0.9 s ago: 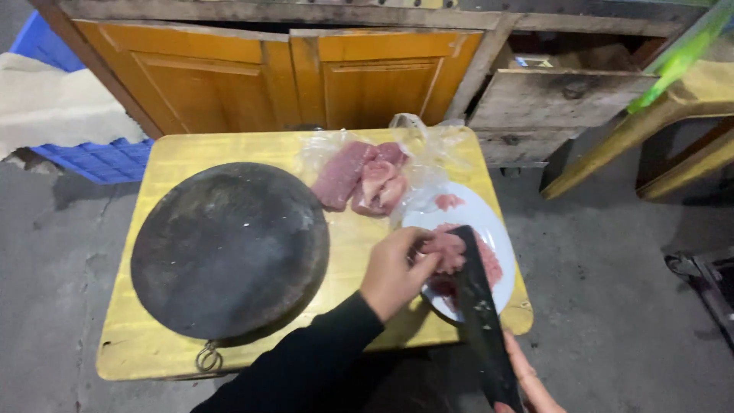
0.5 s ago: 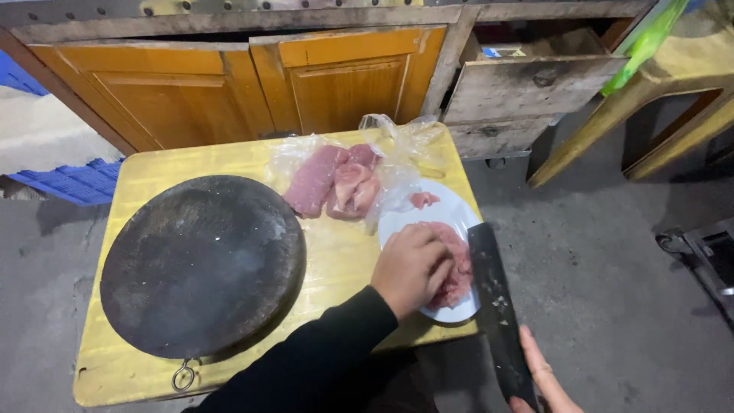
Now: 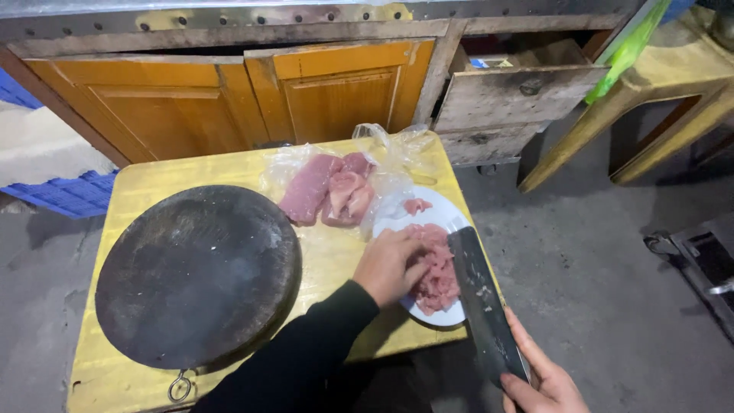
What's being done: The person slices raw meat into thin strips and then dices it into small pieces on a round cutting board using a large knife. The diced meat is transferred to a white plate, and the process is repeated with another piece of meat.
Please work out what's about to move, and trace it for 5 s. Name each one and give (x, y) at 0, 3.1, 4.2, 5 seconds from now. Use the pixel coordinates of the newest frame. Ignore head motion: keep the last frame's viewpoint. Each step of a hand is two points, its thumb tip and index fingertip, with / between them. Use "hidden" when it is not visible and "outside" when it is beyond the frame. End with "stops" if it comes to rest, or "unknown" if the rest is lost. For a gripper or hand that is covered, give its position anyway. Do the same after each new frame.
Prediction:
large black knife: (484, 304) (373, 268) (330, 295) (256, 271)
rectangular slab of raw meat: (309, 188) (309, 188) (309, 188) (219, 269)
left hand: (426, 263)/(424, 252) (181, 320)/(171, 267) (150, 293)/(140, 280) (163, 291)/(166, 288)
right hand: (500, 376)/(504, 309) (401, 356)/(395, 284) (370, 364)/(357, 305) (333, 343)/(290, 287)

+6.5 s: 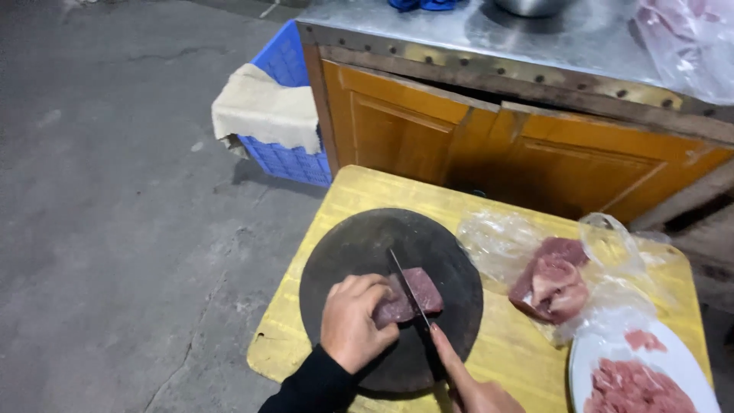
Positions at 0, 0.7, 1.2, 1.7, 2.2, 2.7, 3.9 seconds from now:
large black knife: (412, 295) (444, 352) (495, 357) (487, 366) (460, 363) (433, 366) (454, 350)
rectangular slab of raw meat: (393, 298) (370, 309) (361, 285) (345, 246) stops
small block of raw meat: (423, 290) (423, 290) (423, 290) (422, 292) (409, 335) (417, 339) (407, 329)
left hand: (388, 323)/(391, 299) (354, 306)/(335, 261) (340, 286)/(338, 270) (403, 294)/(433, 273) (416, 354)/(397, 305) (423, 350)/(416, 329) (406, 326)/(394, 300)
right hand: (450, 394)/(432, 321) (483, 407)/(476, 378) outside/(523, 390) outside/(513, 398) outside/(490, 399) outside outside/(486, 401)

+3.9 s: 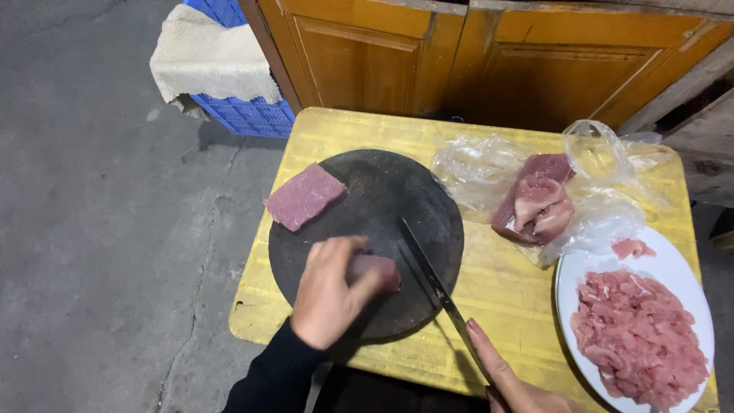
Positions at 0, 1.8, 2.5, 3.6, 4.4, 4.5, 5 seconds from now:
large black knife: (436, 283) (380, 277) (406, 306) (393, 297) (392, 290) (400, 301) (407, 295)
small block of raw meat: (376, 274) (369, 290) (372, 289) (370, 293) (369, 291) (369, 293) (376, 284)
left hand: (380, 269)/(367, 245) (375, 285)/(376, 280) (374, 288)/(374, 275) (376, 288)/(385, 271) (376, 284)/(377, 278) stops
right hand: (499, 395)/(470, 327) (449, 381)/(408, 311) (494, 364)/(443, 339) (481, 380)/(425, 341) (474, 392)/(421, 331) (491, 387)/(429, 346) (484, 410)/(444, 336)

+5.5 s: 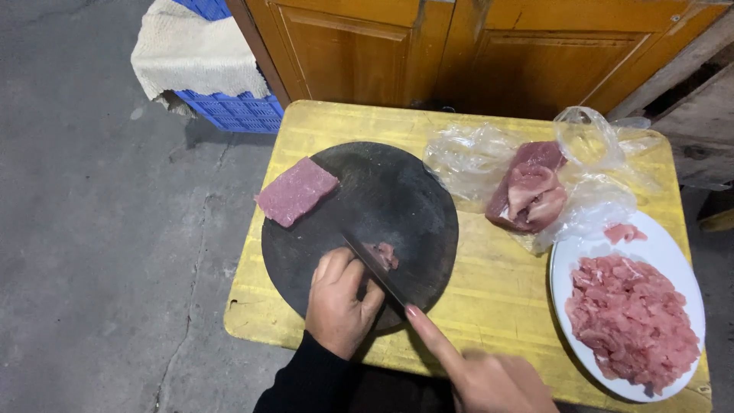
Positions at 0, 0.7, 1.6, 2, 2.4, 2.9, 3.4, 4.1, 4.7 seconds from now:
large black knife: (377, 272) (383, 277) (387, 277) (392, 296) (381, 278) (388, 284) (391, 283) (395, 294) (384, 281)
left hand: (374, 276)/(379, 263) (373, 276)/(370, 276) (371, 277)/(371, 269) (370, 280)/(364, 279) stops
right hand: (467, 382)/(411, 314) (468, 384)/(413, 317) (480, 383)/(417, 319) (499, 372)/(435, 343) (473, 378)/(412, 322) (476, 387)/(419, 322) (485, 390)/(423, 326) (496, 375)/(436, 350) (474, 386)/(417, 326)

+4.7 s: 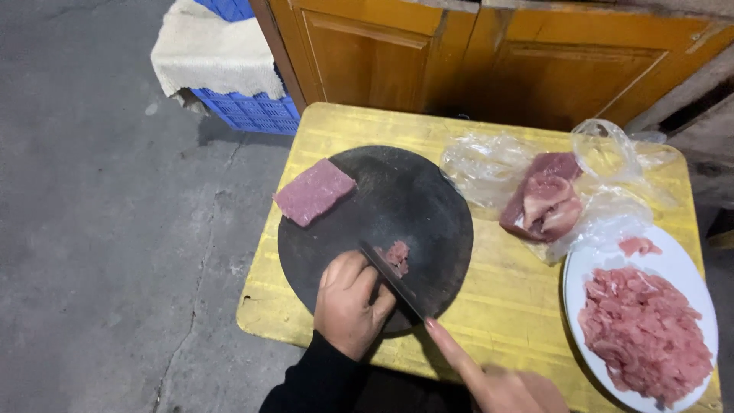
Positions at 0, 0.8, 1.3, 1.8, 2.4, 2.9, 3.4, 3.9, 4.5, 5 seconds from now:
large black knife: (395, 283) (399, 286) (408, 281) (378, 272) (376, 265) (385, 276) (395, 286) (404, 298) (375, 277) (385, 284)
right hand: (482, 392)/(427, 330) (485, 392)/(426, 322) (486, 390)/(439, 310) (467, 388)/(410, 309) (457, 376)/(406, 301) (472, 390)/(412, 314) (479, 392)/(432, 322) (495, 365)/(445, 349) (456, 384)/(410, 320) (468, 386)/(415, 323)

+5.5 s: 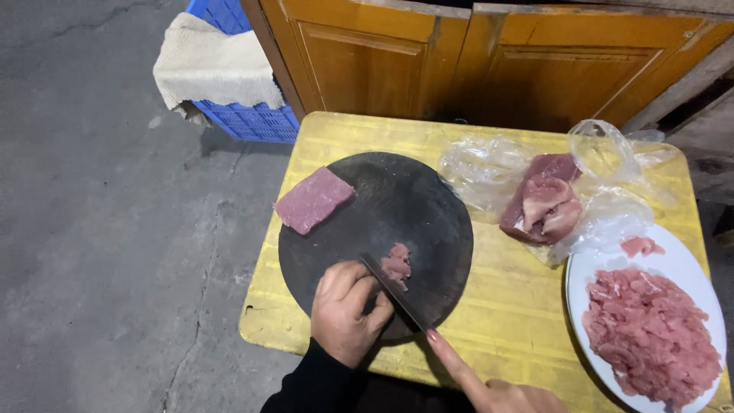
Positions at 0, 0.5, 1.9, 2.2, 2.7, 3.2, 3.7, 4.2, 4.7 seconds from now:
large black knife: (397, 296) (405, 286) (367, 268) (394, 293) (405, 282) (373, 277) (362, 263) (366, 269) (380, 277)
small block of raw meat: (372, 299) (379, 279) (369, 300) (371, 299) (378, 279) (367, 300) stops
right hand: (481, 400)/(428, 335) (488, 399)/(439, 320) (467, 374)/(397, 302) (484, 397)/(427, 329) (484, 390)/(441, 315) (462, 387)/(405, 312) (452, 368)/(397, 298) (461, 370)/(400, 299) (481, 386)/(409, 309)

